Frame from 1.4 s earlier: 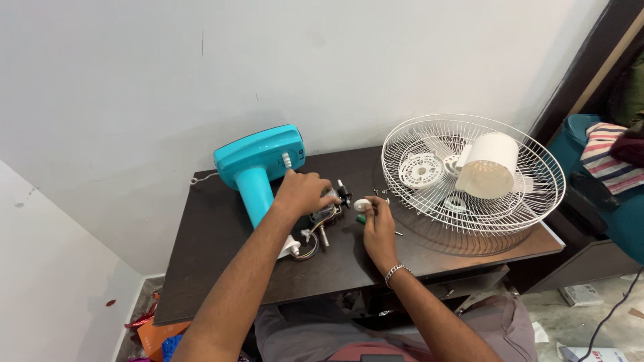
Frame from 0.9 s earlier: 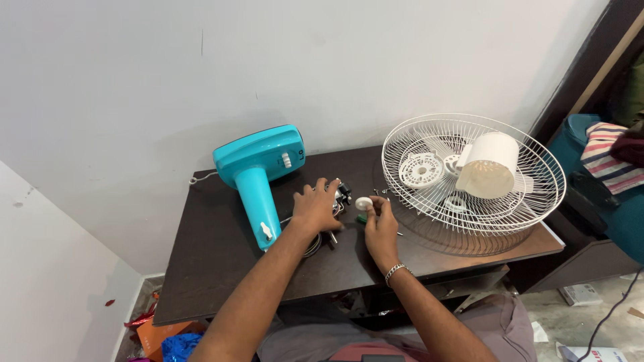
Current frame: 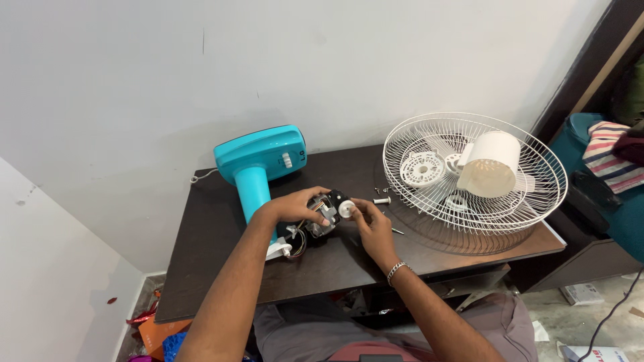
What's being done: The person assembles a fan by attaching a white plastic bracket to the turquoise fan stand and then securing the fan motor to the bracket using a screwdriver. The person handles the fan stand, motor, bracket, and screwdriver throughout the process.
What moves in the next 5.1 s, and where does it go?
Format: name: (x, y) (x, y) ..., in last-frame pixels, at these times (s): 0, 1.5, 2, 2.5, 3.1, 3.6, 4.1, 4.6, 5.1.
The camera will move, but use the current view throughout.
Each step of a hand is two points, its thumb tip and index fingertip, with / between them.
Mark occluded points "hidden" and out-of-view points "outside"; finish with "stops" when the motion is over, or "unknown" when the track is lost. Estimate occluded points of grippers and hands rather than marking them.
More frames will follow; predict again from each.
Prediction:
left hand: (327, 227)/(328, 193) (326, 228)/(332, 194) (323, 227)/(333, 186) (334, 224)/(333, 187) (326, 227)/(335, 189) (338, 216)/(335, 190) stops
right hand: (353, 209)/(351, 202) (342, 222)/(348, 197) (341, 221)/(349, 198) (343, 220)/(349, 198) (361, 220)/(358, 200) (395, 211)/(392, 204) (389, 209)/(381, 197) (381, 198)/(377, 182) (378, 193)/(377, 194)

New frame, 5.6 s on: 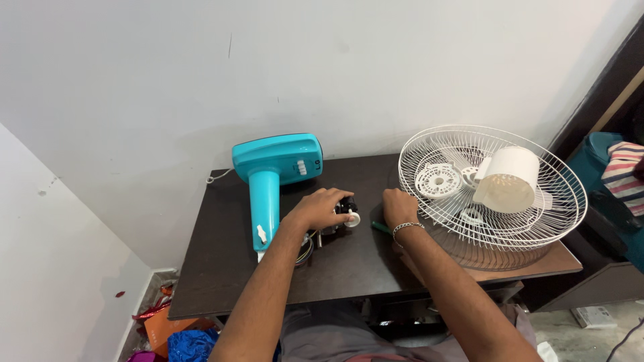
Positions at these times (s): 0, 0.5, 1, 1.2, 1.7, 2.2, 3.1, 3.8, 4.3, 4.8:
left hand: (354, 220)/(350, 194) (354, 222)/(349, 196) (353, 222)/(348, 195) (352, 222)/(349, 195) (351, 222)/(348, 196) (348, 224)/(348, 194) (345, 233)/(352, 196) stops
right hand: (391, 201)/(390, 204) (392, 196)/(391, 197) (369, 255)/(364, 248) (373, 257)/(369, 252) (366, 257)/(366, 251) (363, 256)/(360, 247) (365, 237)/(358, 233) (393, 214)/(398, 214) (404, 214)/(405, 211) (382, 248)/(379, 241)

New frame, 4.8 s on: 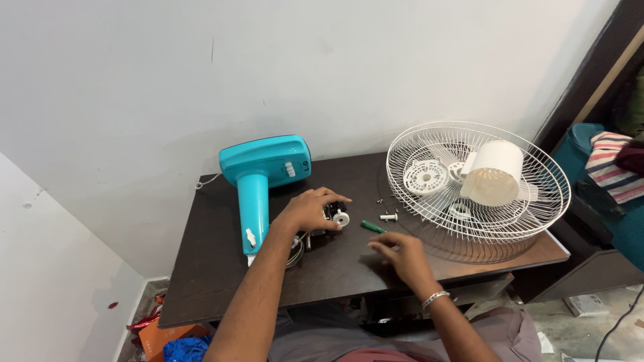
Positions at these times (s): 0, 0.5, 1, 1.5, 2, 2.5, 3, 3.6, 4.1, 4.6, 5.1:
small metal screw: (369, 242) (343, 229) (343, 220) (343, 223) (345, 222) (345, 219) (344, 219) hidden hidden hidden (343, 215)
left hand: (337, 233)/(347, 202) (334, 223)/(348, 201) (337, 222)/(347, 199) (335, 222)/(347, 199) (338, 219)/(347, 198) stops
right hand: (374, 247)/(372, 240) (350, 235)/(345, 228) (350, 228)/(346, 218) (345, 227)/(348, 222) (347, 225)/(349, 221) (346, 224)/(349, 219) (346, 221)/(352, 218) (348, 225)/(346, 217) (345, 221)/(351, 219) stops

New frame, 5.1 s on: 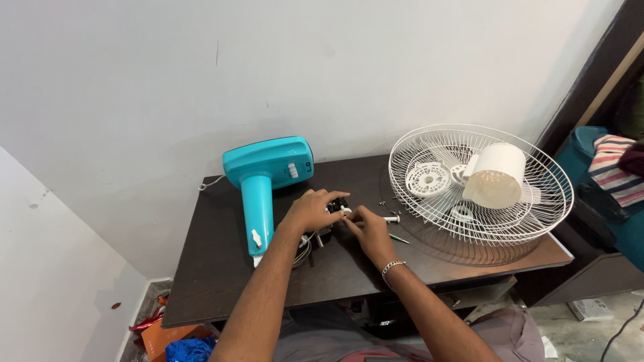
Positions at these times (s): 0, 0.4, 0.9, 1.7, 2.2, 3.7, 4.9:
green-handled screwdriver: (394, 237) (394, 237) (394, 237) (394, 237) (394, 237) (370, 228) (367, 237)
right hand: (345, 221)/(351, 219) (351, 222)/(355, 220) (351, 220)/(357, 220) (351, 217)/(361, 216) (352, 217)/(356, 217) (366, 234)/(368, 223) (365, 238)/(365, 226)

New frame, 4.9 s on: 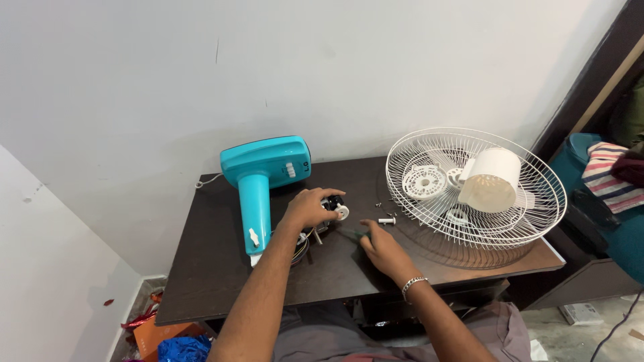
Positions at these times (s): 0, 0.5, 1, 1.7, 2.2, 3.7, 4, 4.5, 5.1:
green-handled screwdriver: (364, 234) (365, 230) (360, 230) (356, 224) (358, 227) (357, 224) stops
right hand: (362, 237)/(362, 225) (360, 233)/(363, 222) (358, 236)/(358, 224) (359, 234)/(357, 223) (358, 236)/(358, 224) (359, 225)/(361, 233) (357, 232)/(365, 232) (353, 229)/(362, 230) (353, 226)/(360, 229)

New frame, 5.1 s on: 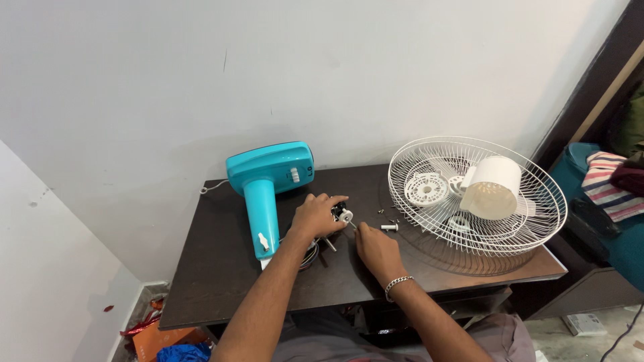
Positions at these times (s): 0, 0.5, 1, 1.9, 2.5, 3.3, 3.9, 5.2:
right hand: (356, 232)/(363, 235) (357, 232)/(364, 231) (355, 224)/(356, 228) (357, 225)/(360, 221) (361, 239)/(357, 225) (360, 238)/(356, 224) (359, 236)/(360, 228) (359, 236)/(357, 222)

